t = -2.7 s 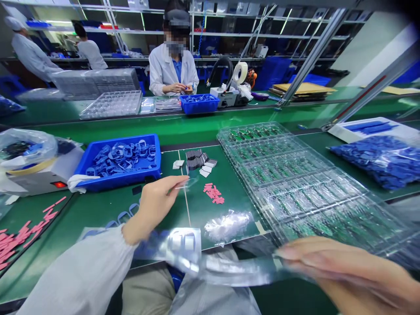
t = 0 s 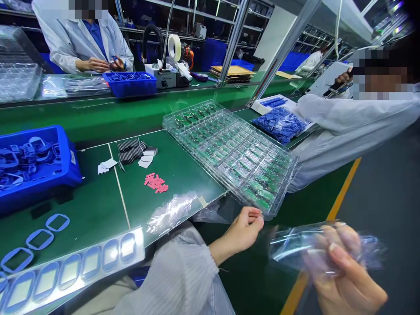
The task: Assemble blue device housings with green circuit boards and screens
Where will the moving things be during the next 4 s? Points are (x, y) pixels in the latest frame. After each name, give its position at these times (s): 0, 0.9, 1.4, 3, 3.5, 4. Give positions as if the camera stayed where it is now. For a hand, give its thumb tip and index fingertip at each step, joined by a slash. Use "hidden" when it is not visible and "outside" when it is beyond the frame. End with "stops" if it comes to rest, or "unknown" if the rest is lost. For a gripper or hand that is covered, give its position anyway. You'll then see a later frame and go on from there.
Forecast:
pile of clear film scraps: (173, 213) (173, 213) (173, 213) (183, 194) hidden hidden
left hand: (261, 219)/(262, 216) (229, 236)/(228, 240) (217, 249)/(222, 242) (179, 216)/(172, 207) (215, 239)/(214, 243) (201, 249)/(205, 233)
right hand: (331, 241)/(343, 250) (207, 209)/(207, 201) unknown

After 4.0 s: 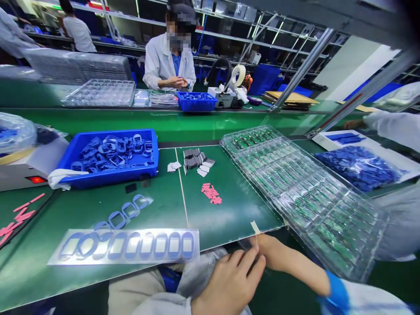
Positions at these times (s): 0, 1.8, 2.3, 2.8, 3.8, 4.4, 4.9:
left hand: (257, 275)/(262, 259) (133, 242)/(137, 237) unknown
right hand: (247, 247)/(240, 238) (175, 155)/(176, 149) (160, 160)/(159, 152) (156, 167)/(155, 161) (189, 201)/(177, 191) (197, 223)/(183, 216) (233, 276)/(213, 264)

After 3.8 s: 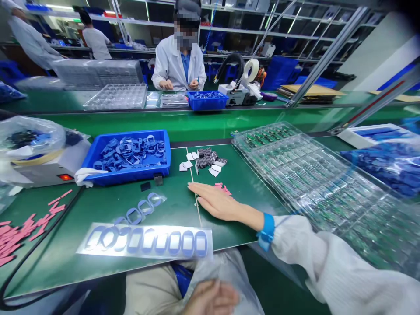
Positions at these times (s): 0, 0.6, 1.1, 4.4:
left hand: (219, 270)/(235, 278) (233, 248)/(250, 246) (237, 245)/(248, 245) (189, 277)/(194, 260)
right hand: (201, 200)/(189, 190) (210, 221)/(195, 214) (248, 277)/(226, 263) (212, 183)/(209, 171)

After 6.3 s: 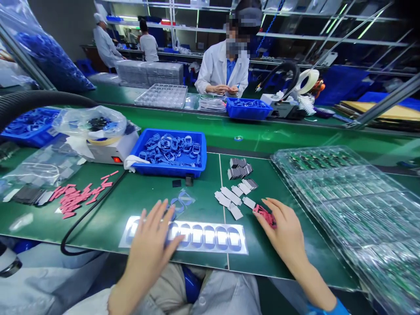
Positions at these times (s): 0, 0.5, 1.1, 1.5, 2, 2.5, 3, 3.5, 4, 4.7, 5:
short strip of blue oval stickers: (177, 204) (176, 201) (216, 201) (220, 191) stops
small dark LCD screen: (177, 183) (177, 183) (177, 183) (177, 183) (177, 190) (222, 256) (233, 294) (237, 300) (242, 304) (241, 284) (245, 295)
left hand: (178, 234)/(173, 209) (172, 216)/(167, 212) (214, 198)/(206, 183) (194, 197)/(196, 189) (182, 192)/(180, 188) (220, 252)/(224, 259) (233, 310)/(240, 280) outside/(249, 287) outside/(251, 286) (246, 284)/(248, 273) (255, 306)/(256, 287)
right hand: (258, 214)/(262, 203) (215, 250)/(210, 230) (233, 201)/(226, 197) (215, 225)/(211, 209) (211, 225)/(211, 209) (221, 260)/(219, 244) (247, 282)/(245, 294) (254, 285)/(247, 293) (252, 291)/(250, 302) (344, 310)/(344, 307) (248, 302)/(242, 277)

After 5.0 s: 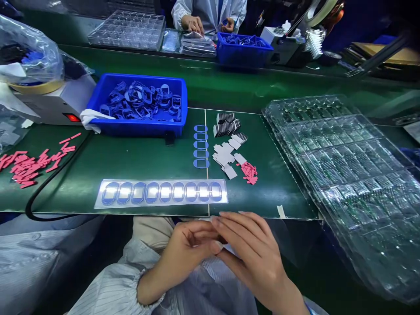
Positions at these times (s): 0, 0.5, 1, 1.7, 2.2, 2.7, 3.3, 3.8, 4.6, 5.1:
small dark LCD screen: (217, 236) (219, 254) (223, 254) (208, 220) (222, 237) (214, 223) (211, 230) (230, 208) (249, 186) (207, 252)
blue device housing: hidden hidden hidden hidden hidden hidden hidden hidden (179, 133) (188, 245)
left hand: (223, 244)/(227, 229) (220, 265)/(240, 252) (230, 271)/(239, 243) (213, 226)/(215, 214) (231, 251)/(230, 226) (221, 235)/(217, 206) (210, 239)/(227, 230) (172, 111)/(163, 115) (186, 129)/(173, 145) (162, 238)/(199, 214)
right hand: (219, 241)/(214, 223) (232, 253)/(236, 257) (238, 242)/(234, 248) (255, 221)/(258, 226) (227, 240)/(221, 235) (245, 207)/(252, 200) unknown

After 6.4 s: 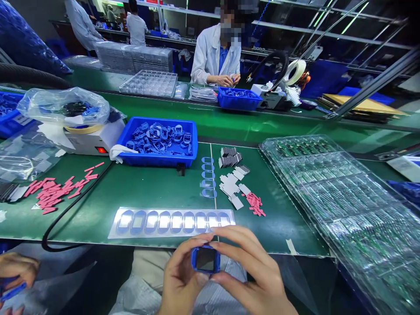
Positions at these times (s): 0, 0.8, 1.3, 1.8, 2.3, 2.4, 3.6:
small dark LCD screen: (206, 259) (203, 269) (215, 291) (230, 302) (236, 296) (227, 283) outside
blue device housing: (205, 259) (203, 270) (215, 292) (229, 301) (235, 296) (227, 285) outside
white backlight plate: (236, 202) (241, 204) (225, 259) (235, 273) (241, 268) (236, 263) (53, 277)
left hand: (204, 272)/(201, 241) (199, 280)/(208, 254) (203, 294)/(226, 279) (220, 314)/(234, 288) (226, 292)/(240, 283) (217, 275)/(231, 270) unknown
right hand: (217, 277)/(215, 249) (241, 210)/(243, 204) (232, 290)/(234, 244) (233, 280)/(221, 265) (251, 284)/(251, 292) (268, 262)/(269, 267) (52, 282)/(47, 280)

